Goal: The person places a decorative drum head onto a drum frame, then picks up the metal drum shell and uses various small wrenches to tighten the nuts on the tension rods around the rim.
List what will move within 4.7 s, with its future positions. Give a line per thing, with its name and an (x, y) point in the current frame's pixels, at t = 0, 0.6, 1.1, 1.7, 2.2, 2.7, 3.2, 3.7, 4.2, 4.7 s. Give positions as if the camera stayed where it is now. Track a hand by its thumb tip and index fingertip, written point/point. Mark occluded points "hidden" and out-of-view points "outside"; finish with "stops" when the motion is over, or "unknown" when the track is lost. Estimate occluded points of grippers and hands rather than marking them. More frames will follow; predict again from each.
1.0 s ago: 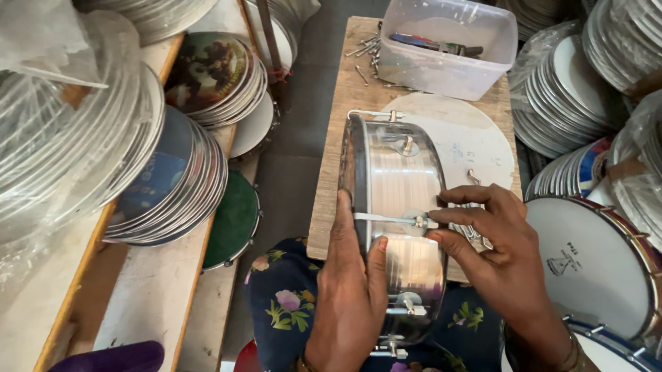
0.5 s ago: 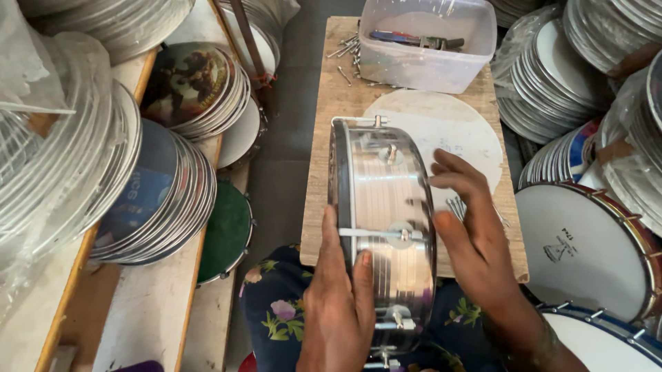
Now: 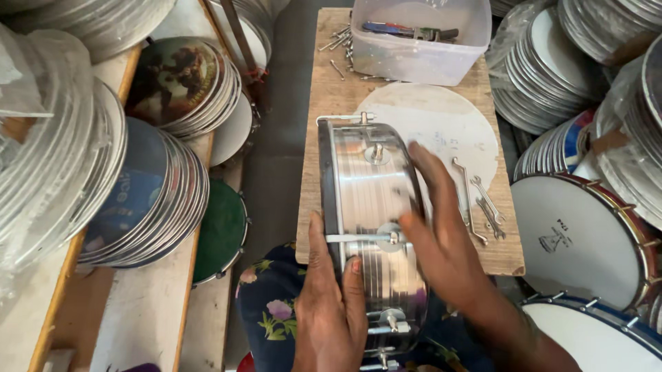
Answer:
shiny metal drum shell: (372, 236) (370, 236) (365, 235) (366, 237) (365, 241) (342, 252) (336, 272) (347, 235) (344, 221) (342, 217)
left hand: (349, 262)/(310, 218) (348, 261)/(307, 218) (345, 252)/(300, 213) (346, 262)/(301, 219) (341, 250)/(295, 207) (310, 263)/(279, 222) (295, 307)/(274, 262) (316, 293)/(296, 255) (309, 279)/(280, 249) (310, 275)/(278, 245)
right hand: (407, 222)/(427, 158) (411, 237)/(404, 221) (395, 229)/(395, 222) (398, 237)/(396, 226) (389, 234)/(388, 220) (392, 213)/(376, 215) (375, 233)/(354, 234) (393, 180)/(374, 178) (458, 190)/(454, 184) (448, 215)/(450, 210)

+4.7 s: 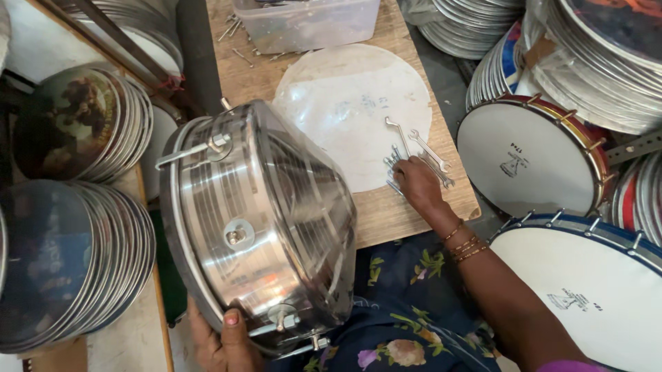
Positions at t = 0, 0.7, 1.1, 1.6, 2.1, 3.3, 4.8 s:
shiny metal drum shell: (261, 227) (265, 233) (259, 249) (257, 272) (248, 285) (257, 271) (267, 265)
hooked metal tension rod: hidden hidden (392, 160) (311, 260) (245, 299) (250, 265) (257, 269)
left hand: (230, 307)/(196, 279) (233, 303)/(207, 270) (236, 312)/(213, 270) (232, 319)/(189, 270) (232, 331)/(191, 275) (234, 322)/(194, 271) (256, 306)/(203, 268)
right hand: (396, 176)/(397, 171) (382, 160)/(385, 160) (394, 156)/(397, 148) (349, 268)/(339, 236) (285, 301)/(259, 277) (288, 257)/(289, 240) (280, 242)/(274, 199)

